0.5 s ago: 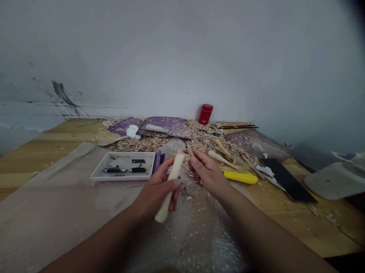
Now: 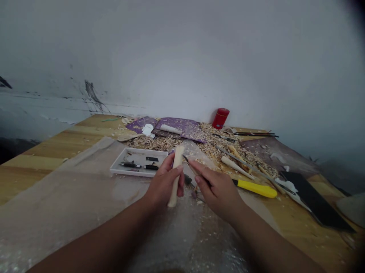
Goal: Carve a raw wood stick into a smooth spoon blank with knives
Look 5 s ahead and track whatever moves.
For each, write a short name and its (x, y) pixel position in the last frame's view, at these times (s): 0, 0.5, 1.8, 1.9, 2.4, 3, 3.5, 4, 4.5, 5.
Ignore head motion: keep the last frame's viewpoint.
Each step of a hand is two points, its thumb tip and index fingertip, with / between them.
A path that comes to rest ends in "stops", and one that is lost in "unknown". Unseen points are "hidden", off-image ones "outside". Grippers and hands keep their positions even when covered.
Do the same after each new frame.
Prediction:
pale wooden stick: (176, 177) (178, 178) (177, 177) (176, 176) (174, 178) (183, 184) (177, 182) (175, 180) (176, 180) (185, 189)
small wooden-handled carving knife: (193, 168) (191, 170) (188, 172) (187, 173) (182, 174) (186, 167) (190, 169) (188, 171) (183, 174) (206, 158)
left hand: (183, 167)/(184, 156) (185, 170)/(183, 156) (179, 163)/(183, 160) (179, 165)/(182, 159) (176, 168)/(176, 159) (181, 171)/(180, 163) (173, 166)/(182, 161) (173, 164)/(182, 158) (175, 165)/(179, 160) (187, 172)/(193, 174)
right hand: (199, 179)/(191, 161) (198, 183)/(189, 166) (199, 187)/(187, 169) (197, 190)/(186, 171) (192, 197)/(181, 173) (190, 191)/(181, 168) (198, 184)/(188, 166) (199, 188)/(188, 170) (192, 192)/(182, 171) (207, 168)/(205, 151)

